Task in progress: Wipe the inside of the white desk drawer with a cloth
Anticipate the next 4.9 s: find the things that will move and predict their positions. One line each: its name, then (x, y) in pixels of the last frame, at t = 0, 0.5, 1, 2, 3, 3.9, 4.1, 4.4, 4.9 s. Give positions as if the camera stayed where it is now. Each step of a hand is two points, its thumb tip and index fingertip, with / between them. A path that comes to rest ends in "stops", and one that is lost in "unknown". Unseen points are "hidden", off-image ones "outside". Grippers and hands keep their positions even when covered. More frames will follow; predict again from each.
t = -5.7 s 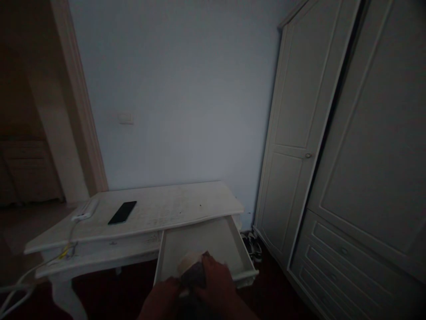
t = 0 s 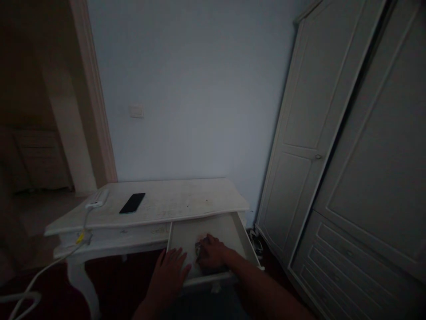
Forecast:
grey and beige cloth: (205, 252) (186, 263) (222, 246) (218, 249) (191, 259) (224, 238) (223, 228) (216, 226) (192, 233)
left hand: (185, 269)/(187, 258) (185, 266)/(185, 251) (183, 267)/(186, 252) (178, 267)/(181, 249) (177, 271)/(184, 259) (178, 271)/(184, 266) (178, 270)/(185, 267) (180, 270)/(187, 262) (179, 273)/(186, 270)
right hand: (203, 263)/(200, 241) (185, 267)/(180, 246) (224, 243)/(217, 230) (221, 251)/(214, 239) (197, 273)/(189, 239) (228, 250)/(224, 232) (226, 241)/(222, 223) (216, 235)/(219, 216) (192, 238)/(195, 219)

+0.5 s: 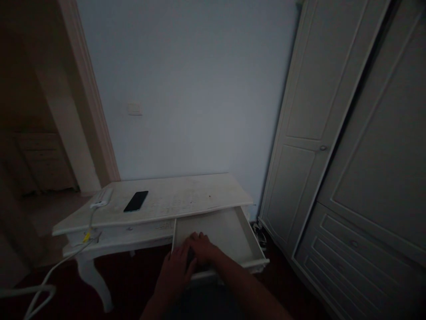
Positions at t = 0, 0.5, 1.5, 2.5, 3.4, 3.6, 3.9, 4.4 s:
grey and beige cloth: (192, 256) (227, 239) (223, 242) (198, 252) (229, 231) (228, 222) (220, 220) (197, 227)
left hand: (192, 259)/(192, 245) (191, 260)/(193, 246) (185, 260)/(187, 243) (185, 264)/(191, 252) (185, 264)/(191, 259) (185, 263)/(192, 260) (187, 263)/(194, 256) (186, 266)/(193, 263)
right hand: (192, 260)/(186, 240) (230, 236)/(222, 224) (226, 244)/(220, 232) (204, 265)/(195, 233) (234, 243)/(228, 225) (231, 234)/(227, 216) (221, 228)/(223, 210) (197, 233)/(200, 214)

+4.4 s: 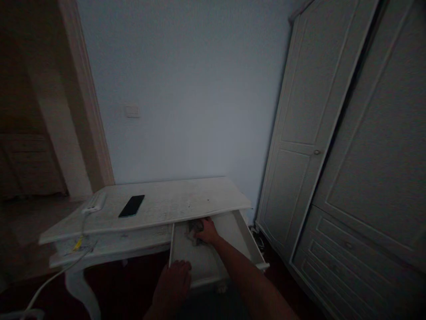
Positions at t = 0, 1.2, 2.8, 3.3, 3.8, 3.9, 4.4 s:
grey and beige cloth: (195, 232) (185, 260) (187, 264) (208, 260) (227, 256) (229, 247) (228, 246)
left hand: (184, 273)/(191, 269) (176, 270)/(182, 257) (174, 271)/(181, 260) stops
right hand: (195, 238)/(197, 218) (179, 261)/(176, 250) (188, 280)/(186, 276) unknown

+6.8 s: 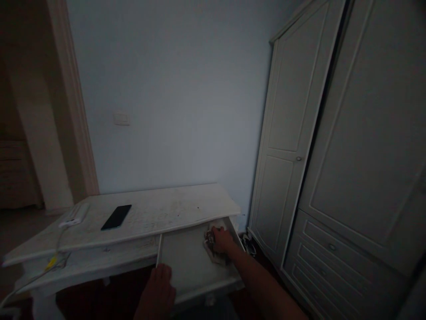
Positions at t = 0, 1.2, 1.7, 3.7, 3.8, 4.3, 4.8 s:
grey and beige cloth: hidden (199, 263) (198, 262) hidden (199, 263) (199, 257) (198, 254)
left hand: (167, 290)/(169, 288) (167, 294)/(180, 281) stops

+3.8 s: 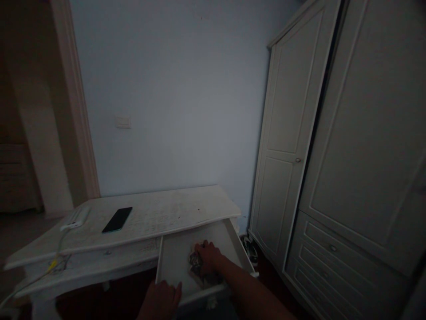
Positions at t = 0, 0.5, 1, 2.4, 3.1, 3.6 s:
grey and beige cloth: (200, 266) (199, 260) (199, 257) (173, 261) (179, 277) (183, 274)
left hand: (169, 299)/(181, 287) (169, 300)/(180, 287) (169, 299)/(180, 287) (174, 292)/(175, 297) (175, 287)/(175, 296) (175, 286)/(177, 290)
right hand: (201, 281)/(195, 250) (196, 270)/(197, 246) (194, 265)/(197, 243) (166, 261)/(168, 248) (168, 278)/(167, 268) (180, 280)/(182, 270)

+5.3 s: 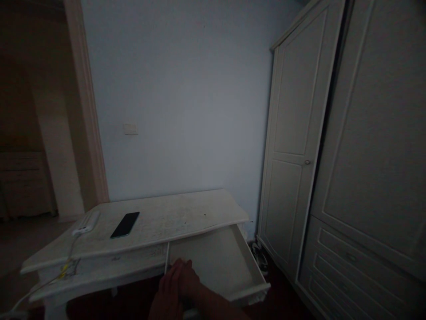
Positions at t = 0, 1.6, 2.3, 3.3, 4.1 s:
grey and beige cloth: hidden (203, 265) (201, 260) (204, 249) (195, 287)
left hand: (171, 296)/(183, 266) (173, 302)/(182, 271) (177, 300)/(185, 296) stops
right hand: (172, 274)/(172, 267) (203, 279)/(202, 253) (203, 277)/(202, 251) (199, 258)/(204, 237) (205, 304)/(191, 277)

